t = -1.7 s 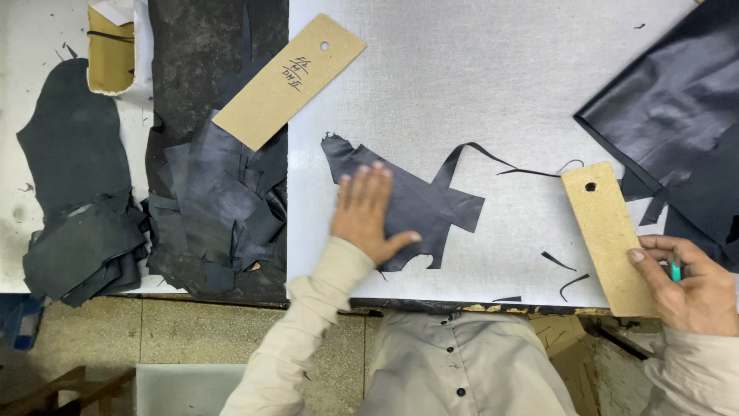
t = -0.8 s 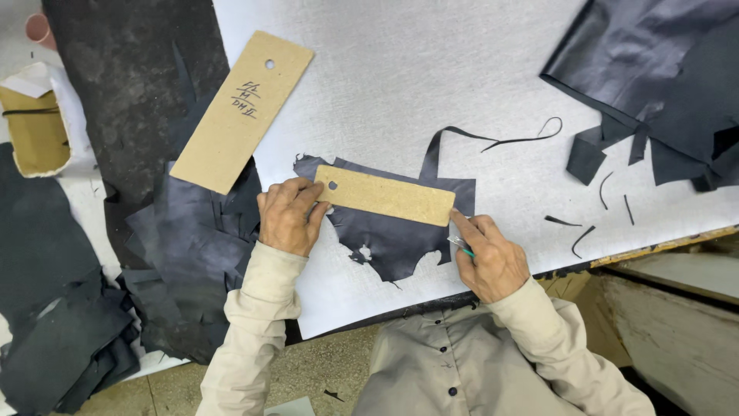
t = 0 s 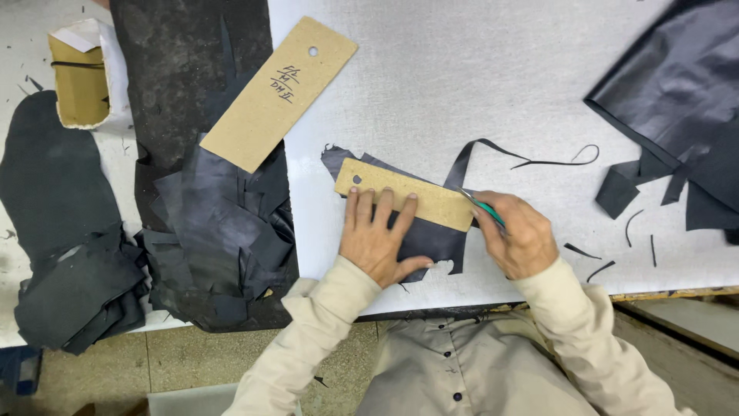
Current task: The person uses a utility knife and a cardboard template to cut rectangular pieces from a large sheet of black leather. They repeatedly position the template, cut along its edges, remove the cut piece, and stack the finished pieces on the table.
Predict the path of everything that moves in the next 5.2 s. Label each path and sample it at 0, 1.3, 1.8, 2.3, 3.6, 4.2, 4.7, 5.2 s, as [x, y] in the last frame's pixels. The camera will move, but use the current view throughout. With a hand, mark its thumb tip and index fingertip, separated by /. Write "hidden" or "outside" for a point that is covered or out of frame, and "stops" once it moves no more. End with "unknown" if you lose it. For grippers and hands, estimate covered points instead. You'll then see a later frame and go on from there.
green utility knife: [486, 209] [516, 236] [469, 253] [377, 239] [510, 263] [503, 324] [495, 337] [482, 331]
narrow cardboard template: [404, 195] [402, 194] [408, 196] [426, 202] [427, 210] [408, 195] [401, 225] [403, 228]
left hand: [425, 259]/[405, 196] [428, 246]/[410, 198] [453, 218]/[423, 187] [427, 191]/[446, 191] [407, 204]/[448, 202] [362, 201]/[389, 167] [355, 231]/[381, 200] [358, 235]/[378, 216]
right hand: [475, 210]/[478, 194] [512, 240]/[516, 220] [466, 261]/[473, 242] [376, 246]/[384, 231] [462, 242]/[453, 226] [484, 308]/[502, 293] [482, 325]/[495, 315] [476, 330]/[486, 304]

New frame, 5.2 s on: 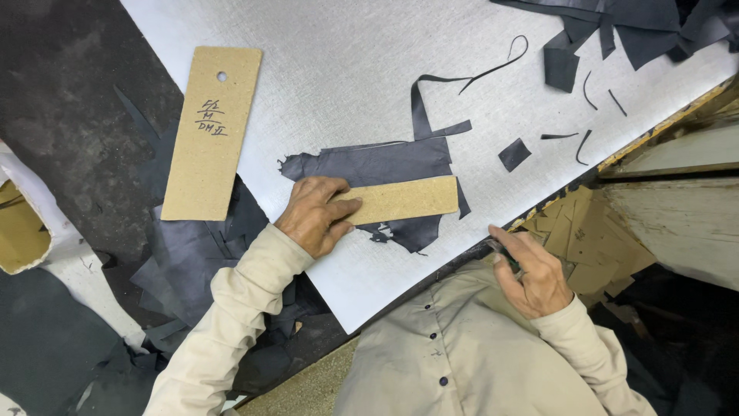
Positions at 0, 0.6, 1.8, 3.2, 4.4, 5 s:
green utility knife: [505, 254] [437, 217] [388, 245] [454, 201] [512, 209] [428, 232]
narrow cardboard template: [387, 201] [389, 200] [291, 134] stops
irregular black leather piece: [381, 168] [381, 168] [381, 168] [403, 183] [395, 238] [403, 231]
left hand: [349, 229]/[358, 202] [347, 230]/[361, 202] [337, 200]/[322, 172] [391, 206]/[380, 197] [197, 295]/[160, 278] [236, 268]/[182, 246]
right hand: [499, 256]/[495, 227] [388, 233]/[372, 221] [383, 246]/[384, 224] [451, 209]/[457, 193] [441, 199]/[454, 191] [415, 229]/[423, 202]

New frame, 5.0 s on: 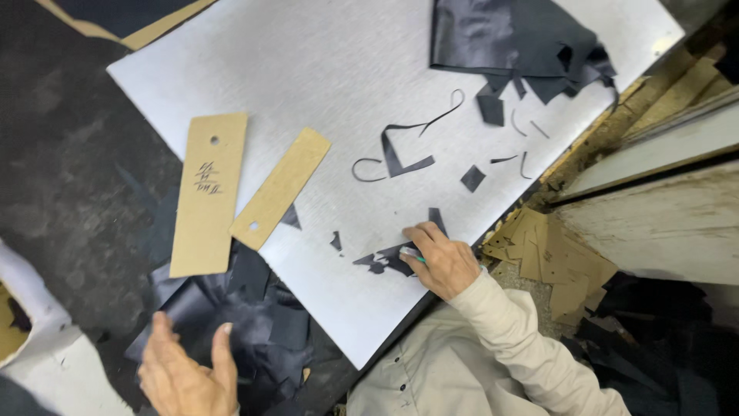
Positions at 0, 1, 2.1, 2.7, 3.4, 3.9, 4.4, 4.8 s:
green utility knife: [415, 257] [502, 287] [460, 230] outside [530, 60] outside [489, 110] [549, 130]
irregular black leather piece: [393, 258] [429, 236] stops
large glossy black leather sheet: [479, 35] [479, 35] [404, 163] [415, 7] [366, 122] [366, 157] [383, 150] [426, 164]
matte dark leather sheet: [548, 46] [548, 46] [548, 46] [548, 46] [492, 57] outside stops
long thin leather offcut: [387, 132] [465, 232] hidden hidden hidden hidden hidden hidden
left hand: [236, 322]/[181, 306] [437, 289]/[429, 281] [445, 230]/[427, 210] [301, 159]/[287, 158] [348, 212]/[322, 193] [341, 239]/[336, 222] [376, 283]/[371, 262] [371, 281]/[372, 272]
right hand: [402, 256]/[405, 230] [492, 275]/[485, 273] [448, 252]/[453, 233] outside [510, 75]/[530, 46] outside [476, 117]/[486, 114] [518, 138]/[539, 137]

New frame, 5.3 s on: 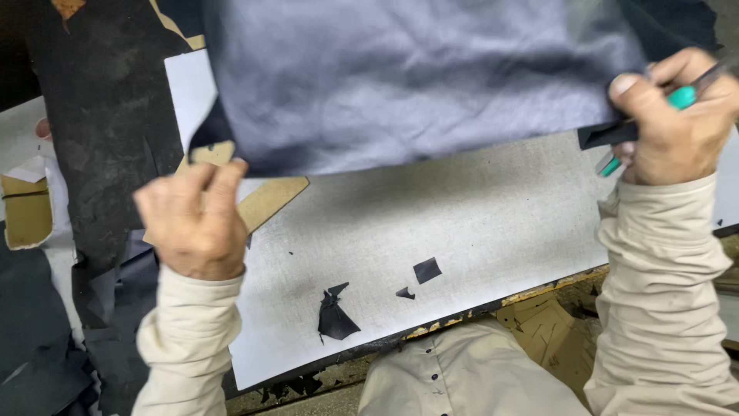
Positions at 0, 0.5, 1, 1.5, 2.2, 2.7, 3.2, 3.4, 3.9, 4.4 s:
green utility knife: [652, 125] [582, 238] [443, 277] [564, 249] [482, 266] [615, 210] [711, 8] [599, 130] [529, 221] [527, 216]
wide cardboard template with writing: [206, 159] [206, 159] [206, 159] [206, 159] [206, 159] [206, 159] [206, 159] [206, 159] [206, 159] [188, 176]
large glossy black leather sheet: [421, 81] [448, 187] [448, 181] [430, 190] [498, 129] [530, 143] outside outside hidden hidden
matte dark leather sheet: [681, 25] [681, 25] [681, 25] [681, 25] [537, 142] [612, 166] outside outside hidden hidden
left hand: [229, 174]/[235, 162] [336, 289]/[321, 269] [359, 294]/[341, 280] [356, 212]/[341, 212] [396, 233]/[392, 217] [560, 264]/[547, 217] [475, 273]/[440, 229] [484, 286]/[464, 254] [361, 274]/[353, 253] [215, 203]/[160, 159]
right hand: [622, 96]/[636, 112] [556, 229]/[574, 221] [426, 281]/[437, 264] [542, 233]/[556, 218] [489, 254]/[478, 243] [603, 211]/[589, 176] [712, 22]/outside [583, 123]/[587, 98] [509, 221]/[514, 190] [513, 215]/[520, 188]

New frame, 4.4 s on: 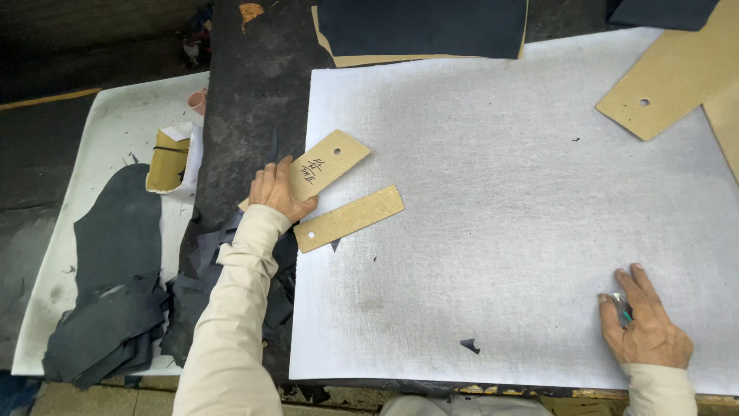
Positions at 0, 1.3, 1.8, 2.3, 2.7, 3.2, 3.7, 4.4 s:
green utility knife: [622, 307] hidden hidden hidden [495, 338] [410, 356] [428, 309] [461, 337]
wide cardboard template with writing: [309, 173] [382, 126] stops
long black leather strip: hidden hidden hidden hidden [236, 289] [339, 369] [380, 315] [364, 304]
left hand: [320, 201]/[289, 152] [459, 305]/[462, 282] [449, 413]/[458, 403] [317, 331]/[310, 322] [248, 280]/[231, 282] [298, 355]/[301, 348] [297, 318]/[283, 301] [327, 340]/[329, 327]

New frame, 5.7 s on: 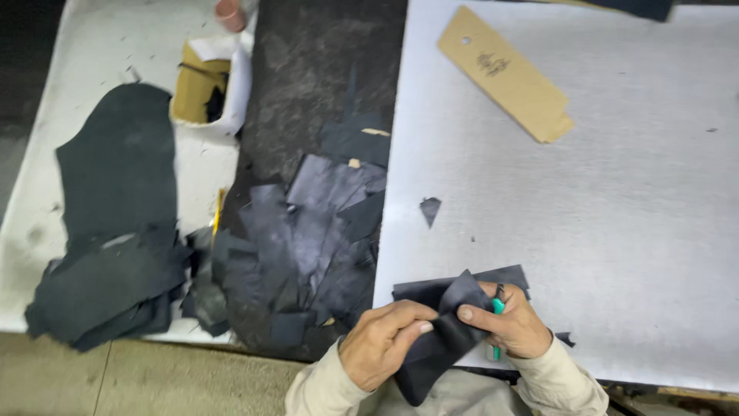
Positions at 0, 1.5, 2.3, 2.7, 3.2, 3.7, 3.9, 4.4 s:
green utility knife: [497, 324] [548, 159] [568, 172] [554, 232] [444, 143] [535, 208] [513, 228] [465, 216]
narrow cardboard template: [559, 129] hidden [536, 100] [521, 87] stops
wide cardboard template with writing: [503, 72] [456, 27] [446, 57] [351, 19] [341, 27] stops
wide dark leather rectangle: [445, 341] [513, 78] [456, 35] [324, 15] [307, 29] stops
short black leather strip: hidden [401, 158] [401, 158] [401, 158] [396, 158] [462, 159] stops
glossy black leather rectangle: hidden hidden hidden [330, 188] [330, 188] [320, 181] [309, 159] [404, 213]
left hand: [424, 323]/[430, 314] [437, 58]/[438, 43] [398, 27]/[392, 13] [302, 77]/[287, 86] [323, 191]/[310, 172] [306, 179]/[291, 171] [306, 170]/[294, 172] [368, 217]/[357, 212]
right hand: [465, 304]/[454, 303] [552, 156]/[540, 130] [562, 161]/[570, 121] [533, 215]/[541, 193] [425, 148]/[436, 144] [505, 200]/[523, 183] [475, 218]/[485, 198] [432, 214]/[446, 227]

